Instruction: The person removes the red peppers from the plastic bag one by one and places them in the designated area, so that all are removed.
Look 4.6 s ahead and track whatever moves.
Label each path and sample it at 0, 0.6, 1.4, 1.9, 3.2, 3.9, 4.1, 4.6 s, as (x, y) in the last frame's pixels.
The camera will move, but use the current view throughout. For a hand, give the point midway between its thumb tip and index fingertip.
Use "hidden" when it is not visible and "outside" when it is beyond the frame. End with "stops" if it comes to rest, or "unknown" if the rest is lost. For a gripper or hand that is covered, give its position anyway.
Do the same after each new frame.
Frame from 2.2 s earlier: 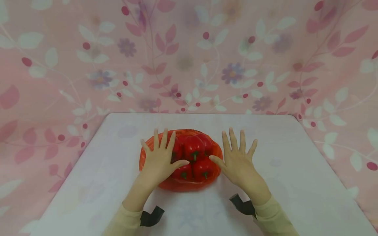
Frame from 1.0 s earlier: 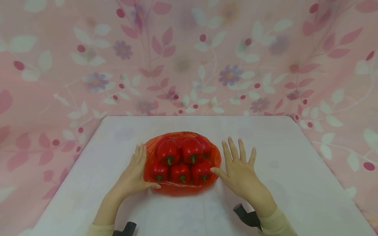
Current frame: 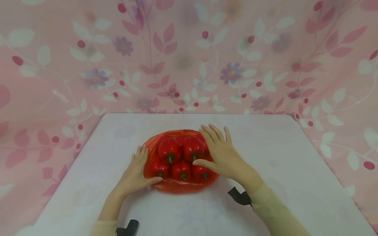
red bell pepper: (193, 148) (192, 147) (193, 146) (191, 146) (226, 128) (236, 126) (237, 126) (235, 131)
right hand: (196, 146) (186, 142) (187, 147) (186, 149) (222, 129) (233, 127) (233, 128) (230, 133)

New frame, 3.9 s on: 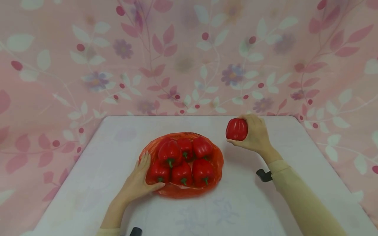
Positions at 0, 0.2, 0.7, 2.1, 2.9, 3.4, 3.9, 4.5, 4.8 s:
red bell pepper: (237, 130) (238, 130) (236, 135) (231, 142) stops
right hand: (234, 129) (234, 131) (232, 136) (231, 134) (216, 136) (200, 139) (186, 144) (166, 147) (163, 148)

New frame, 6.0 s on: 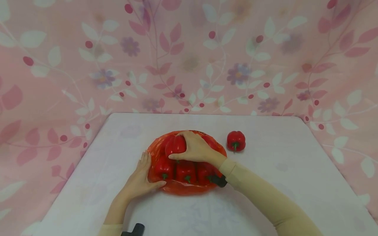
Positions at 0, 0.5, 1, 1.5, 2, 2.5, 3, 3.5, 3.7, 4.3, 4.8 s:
red bell pepper: (175, 147) (183, 142) (193, 140) (204, 138) (219, 136) (233, 137) (247, 136) (254, 135) (257, 134) (259, 138) (256, 142)
right hand: (173, 146) (179, 142) (189, 139) (199, 136) (216, 135) (230, 135) (244, 134) (252, 133) (254, 134) (258, 138) (253, 143)

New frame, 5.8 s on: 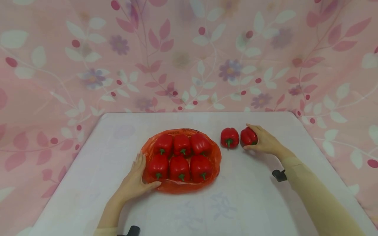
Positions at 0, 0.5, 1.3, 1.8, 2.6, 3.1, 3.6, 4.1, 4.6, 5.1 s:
right hand: (245, 137) (245, 136) (245, 138) (243, 131) (220, 135) (204, 143) (199, 149) (193, 158) (192, 168) (192, 170)

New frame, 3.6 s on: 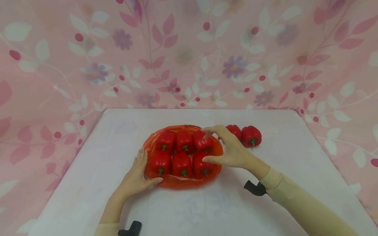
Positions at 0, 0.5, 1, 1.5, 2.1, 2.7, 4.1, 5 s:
red bell pepper: (203, 164) (203, 164) (201, 163) (201, 163) (202, 159) (209, 147) (227, 144) (255, 139)
right hand: (202, 146) (196, 155) (194, 165) (194, 166) (195, 160) (203, 146) (222, 144) (250, 139)

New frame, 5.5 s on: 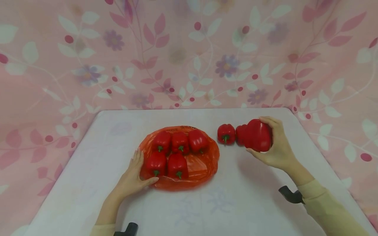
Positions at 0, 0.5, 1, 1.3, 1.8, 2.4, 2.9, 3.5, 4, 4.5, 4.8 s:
red bell pepper: (258, 136) (270, 133) (274, 131) (269, 133) (264, 137) (267, 138) stops
right hand: (254, 135) (266, 133) (271, 131) (265, 133) (260, 137) (261, 133) (254, 132) (235, 133) (222, 135) (210, 138) (202, 140)

